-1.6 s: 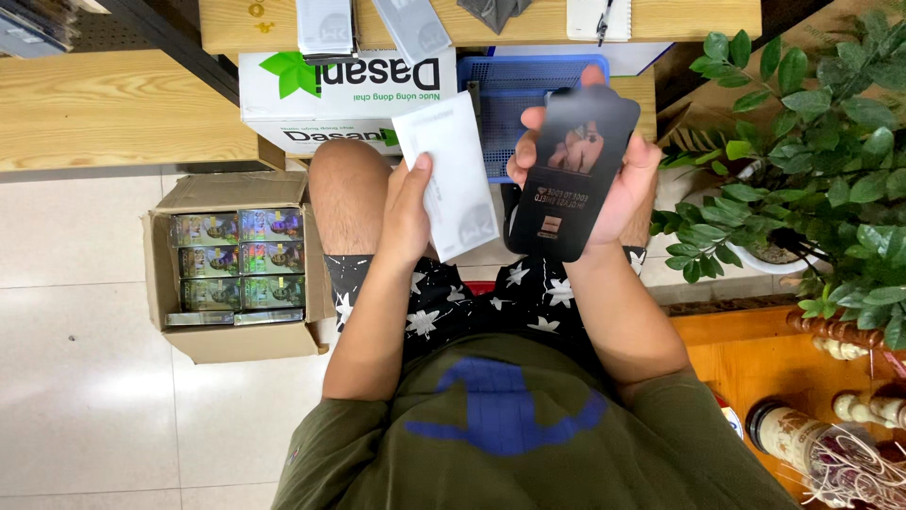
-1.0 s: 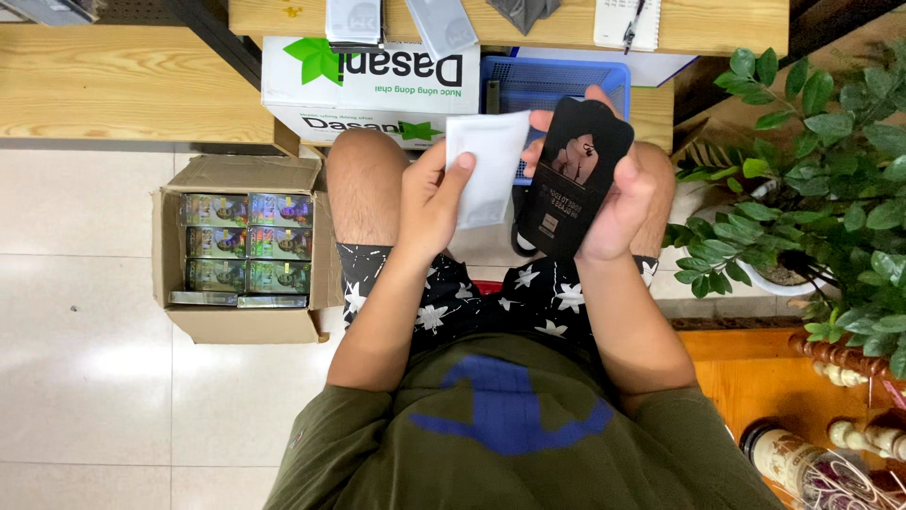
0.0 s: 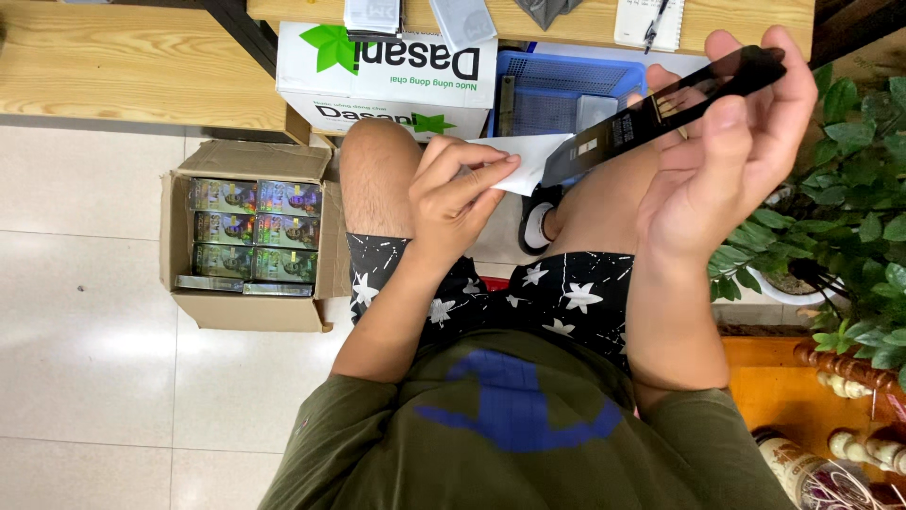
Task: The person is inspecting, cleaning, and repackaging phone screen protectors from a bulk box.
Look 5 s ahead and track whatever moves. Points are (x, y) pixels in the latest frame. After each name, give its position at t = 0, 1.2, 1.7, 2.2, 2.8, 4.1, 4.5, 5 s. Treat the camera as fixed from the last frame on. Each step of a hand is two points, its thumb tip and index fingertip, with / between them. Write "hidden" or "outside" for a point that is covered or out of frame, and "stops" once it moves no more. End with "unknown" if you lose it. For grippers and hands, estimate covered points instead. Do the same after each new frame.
black glass screen protector: (660, 116) (509, 161) (435, 129) (426, 131) (497, 157) (509, 211) (512, 207) (506, 147)
white protector sleeve: (521, 160) (481, 152) (467, 187) (461, 181) (480, 227) (500, 253) (487, 199) (469, 123)
white cleaning wipe: hidden hidden (492, 206) (503, 203) (498, 167) (514, 146) (518, 131) (492, 219)
left hand: (505, 168)/(517, 159) (508, 172)/(505, 126) (386, 115)/(465, 113) (379, 113)/(454, 110) (469, 132)/(528, 147) (497, 151)/(532, 152) (504, 141)/(518, 134) (458, 140)/(540, 165)
right hand: (730, 103)/(771, 46) (501, 146)/(537, 80) (499, 199)/(504, 189) (523, 207)/(532, 196) (499, 224)/(499, 202) (494, 245)/(500, 139) (484, 228)/(503, 120) (486, 302)/(475, 229)

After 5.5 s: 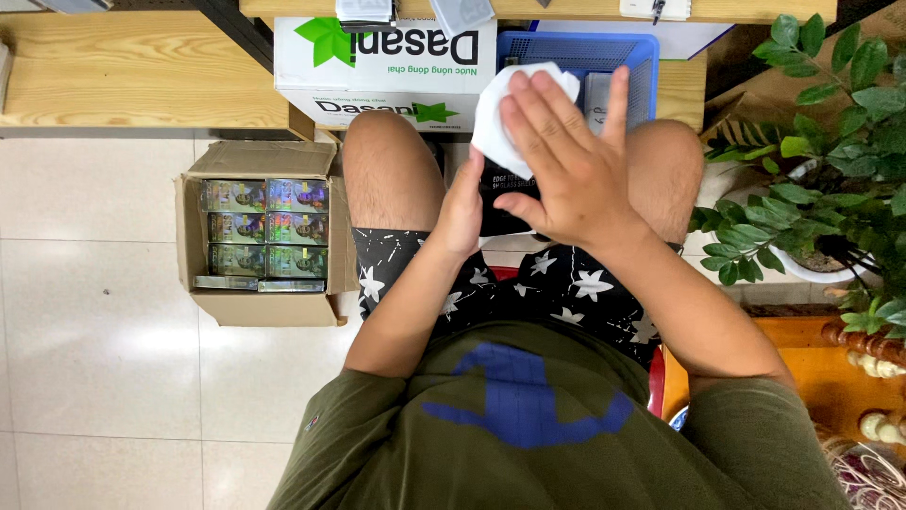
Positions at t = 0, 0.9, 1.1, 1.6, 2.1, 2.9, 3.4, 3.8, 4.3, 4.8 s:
black glass screen protector: (504, 187) (495, 197) (493, 121) (479, 130) (500, 154) (487, 142) (507, 152) (544, 205) (729, 104) (737, 126)
white protector sleeve: hidden hidden (515, 68) (507, 57) (531, 77) (523, 88) (552, 102) (607, 163) (544, 188) (558, 209)
white cleaning wipe: (515, 116) (501, 118) (478, 179) (503, 194) (494, 128) (548, 160) (559, 178) (577, 257) (553, 213) (521, 153)
left hand: (476, 150)/(498, 119) (481, 150)/(506, 128) (448, 118)/(528, 128) (436, 117)/(516, 114) (480, 145)/(517, 125) (441, 126)/(517, 123) (461, 118)/(545, 137) (516, 174)/(537, 178) (531, 186)/(523, 187) (537, 202)/(531, 207)
right hand: (495, 209)/(501, 100) (480, 210)/(484, 104) (466, 261)/(457, 185) (511, 223)/(492, 200) (486, 176)/(475, 137) (549, 166)/(533, 154) (571, 172)/(585, 109) (597, 208)/(547, 114) (853, 87)/outside (876, 115)/(803, 7)

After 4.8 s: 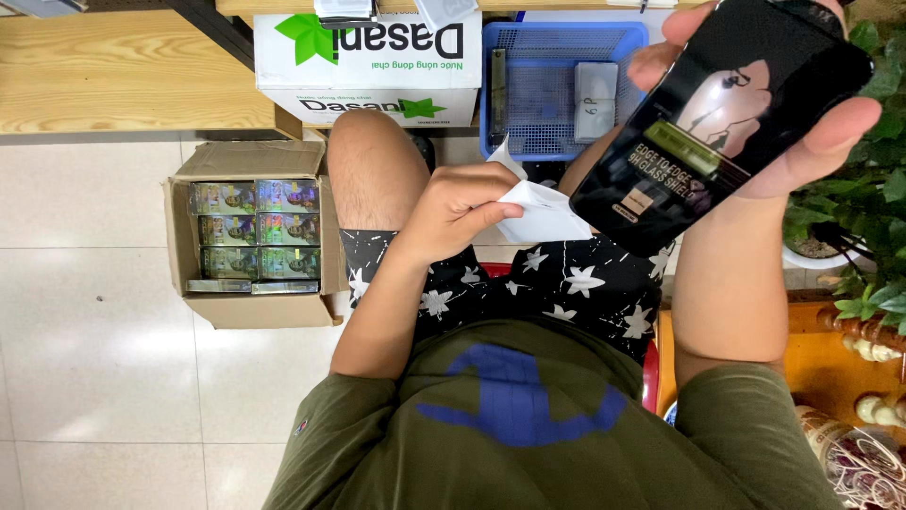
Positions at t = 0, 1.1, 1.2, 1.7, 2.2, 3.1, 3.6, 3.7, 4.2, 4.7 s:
black glass screen protector: (722, 125) (614, 133) (630, 121) (619, 202) (573, 200) (615, 207) (615, 206) (612, 205) (617, 208) (609, 205)
white protector sleeve: (544, 213) (531, 231) (532, 231) (518, 181) (503, 183) (510, 201) (508, 196) (508, 199) (519, 188) (517, 187)
white cleaning wipe: (504, 156) hidden hidden hidden (450, 137) hidden hidden hidden (469, 153) (468, 150)
left hand: (521, 206)/(516, 210) (532, 206)/(529, 205) (532, 206)/(528, 203) (518, 190)/(514, 171) (510, 186)/(503, 160) (518, 195)/(516, 182) (509, 199)/(505, 191) (511, 201)/(503, 197) (499, 210)/(507, 201) (505, 205)/(510, 192)
right hand: (863, 112)/(787, 0) (701, 124)/(648, 38) (727, 104)/(675, 21) (630, 168)/(568, 118) (588, 240)/(555, 133) (597, 174)/(563, 107) (588, 176)/(552, 109) (582, 176)/(549, 108) (583, 175)/(549, 125) (579, 176)/(549, 112)

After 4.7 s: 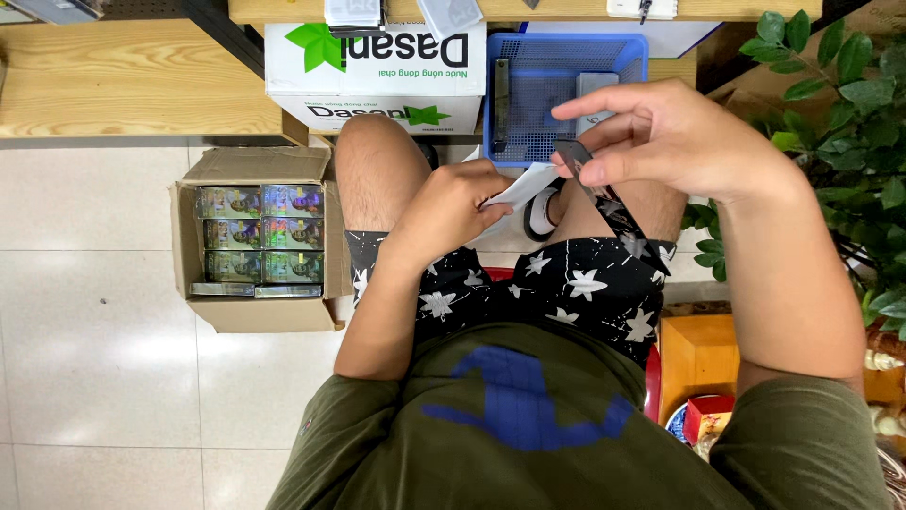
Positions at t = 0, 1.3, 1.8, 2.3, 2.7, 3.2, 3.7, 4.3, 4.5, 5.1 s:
black glass screen protector: (612, 207) (698, 137) (597, 149) (540, 159) hidden hidden hidden hidden hidden hidden
white protector sleeve: (521, 191) (525, 230) (526, 262) (522, 237) (509, 233) (510, 211) (410, 35) outside stops
white cleaning wipe: (473, 154) hidden hidden hidden hidden hidden (352, 118) (353, 126) (356, 129) hidden
white protector sleeve: (450, 17) (450, 17) (450, 17) (450, 17) (450, 17) (450, 17) (450, 17) outside outside outside
left hand: (509, 208)/(514, 195) (542, 209)/(535, 209) (551, 240)/(529, 248) (532, 195)/(526, 210) (525, 181)/(520, 191) (523, 192)/(508, 138) (324, 60)/(320, 52) (332, 95)/(336, 91) (334, 98)/(337, 94) (420, 20)/(501, 35)
right hand: (582, 179)/(553, 117) (819, 96)/(664, 54) (688, 105)/(604, 34) (597, 147)/(554, 107) (547, 212)/(516, 172) (518, 176)/(518, 159) (421, 61)/(424, 66) (423, 14)/outside (439, 4)/outside (477, 108)/(469, 113)

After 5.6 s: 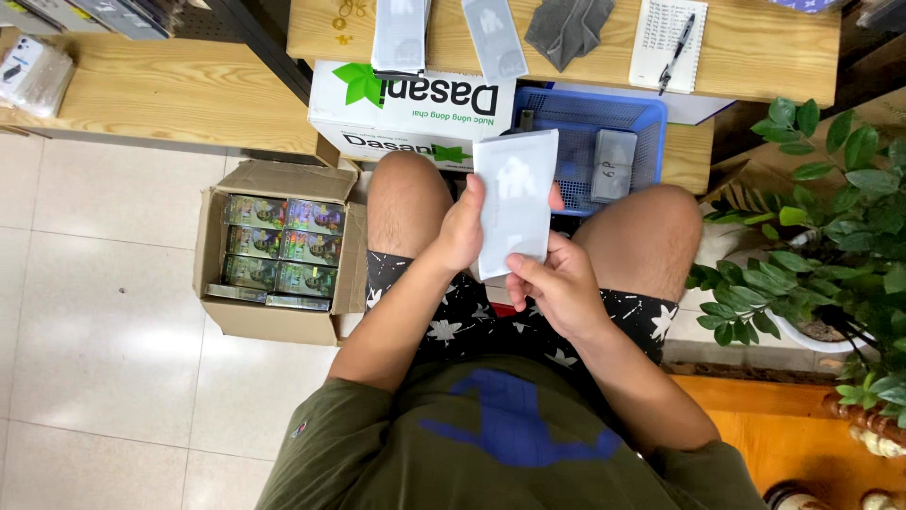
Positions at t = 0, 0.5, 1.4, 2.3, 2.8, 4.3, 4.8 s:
white cleaning wipe: hidden hidden (561, 315) hidden hidden hidden (524, 224)
white protector sleeve: (515, 203) (504, 224) (517, 290) (497, 318) (490, 312) (481, 306) (481, 289)
black glass screen protector: hidden (508, 137) (615, 222) (515, 241) (508, 230) (506, 225) (471, 198)
left hand: (476, 181)/(517, 184) (465, 190)/(550, 213) (495, 233)/(553, 241) (481, 208)/(531, 212) (478, 199)/(538, 207) (465, 192)/(532, 189) (426, 169)/(506, 173)
right hand: (510, 258)/(515, 254) (502, 292)/(501, 295) (721, 178)/(644, 132) (535, 293)/(523, 211) (530, 349)/(509, 284) (487, 359)/(466, 279) (517, 329)/(511, 257)

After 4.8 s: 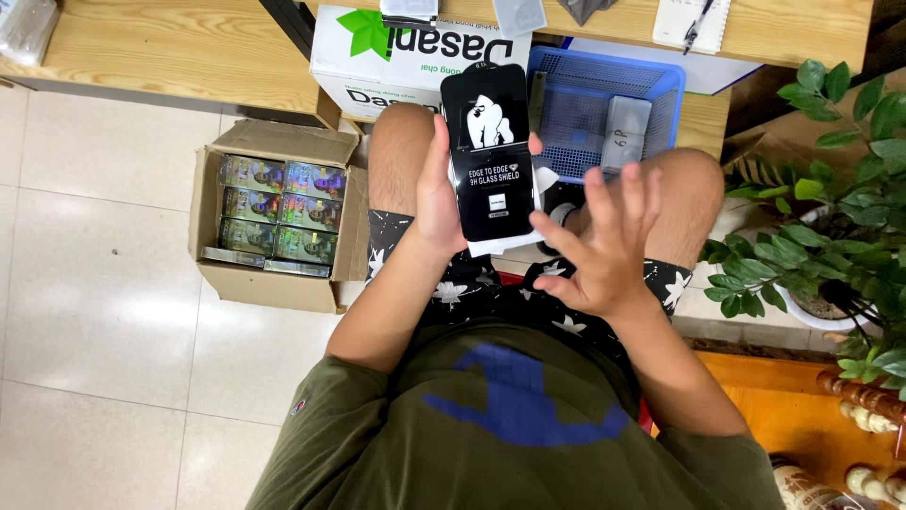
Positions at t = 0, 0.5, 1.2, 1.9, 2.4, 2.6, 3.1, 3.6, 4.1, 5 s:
white cleaning wipe: (544, 180) hidden hidden hidden hidden hidden hidden (569, 224) (548, 183) (531, 175)
white protector sleeve: (498, 245) (555, 181) (488, 187) (493, 195) (504, 206) (508, 204) (541, 165) (524, 254) (519, 239) (503, 254)
black glass screen protector: (490, 152) (568, 212) (619, 203) (622, 185) (625, 202) (629, 205) (569, 146) (517, 174) (501, 155) (509, 177)
left hand: (444, 118)/(528, 125) (560, 207)/(575, 145) (484, 159)/(498, 148) (483, 172)/(502, 159) (496, 181)/(513, 174) (501, 181)/(518, 172) (545, 212)/(566, 129) (486, 137)/(545, 138) (450, 108)/(542, 129) (481, 125)/(547, 124)
right hand: (532, 290)/(529, 216) (575, 184)/(601, 116) (701, 153)/(609, 114) (705, 128)/(653, 93) (717, 147)/(645, 104) (711, 147)/(651, 107) (540, 165)/(591, 107) (583, 147)/(584, 110) (558, 184)/(558, 175) (520, 229)/(530, 234)

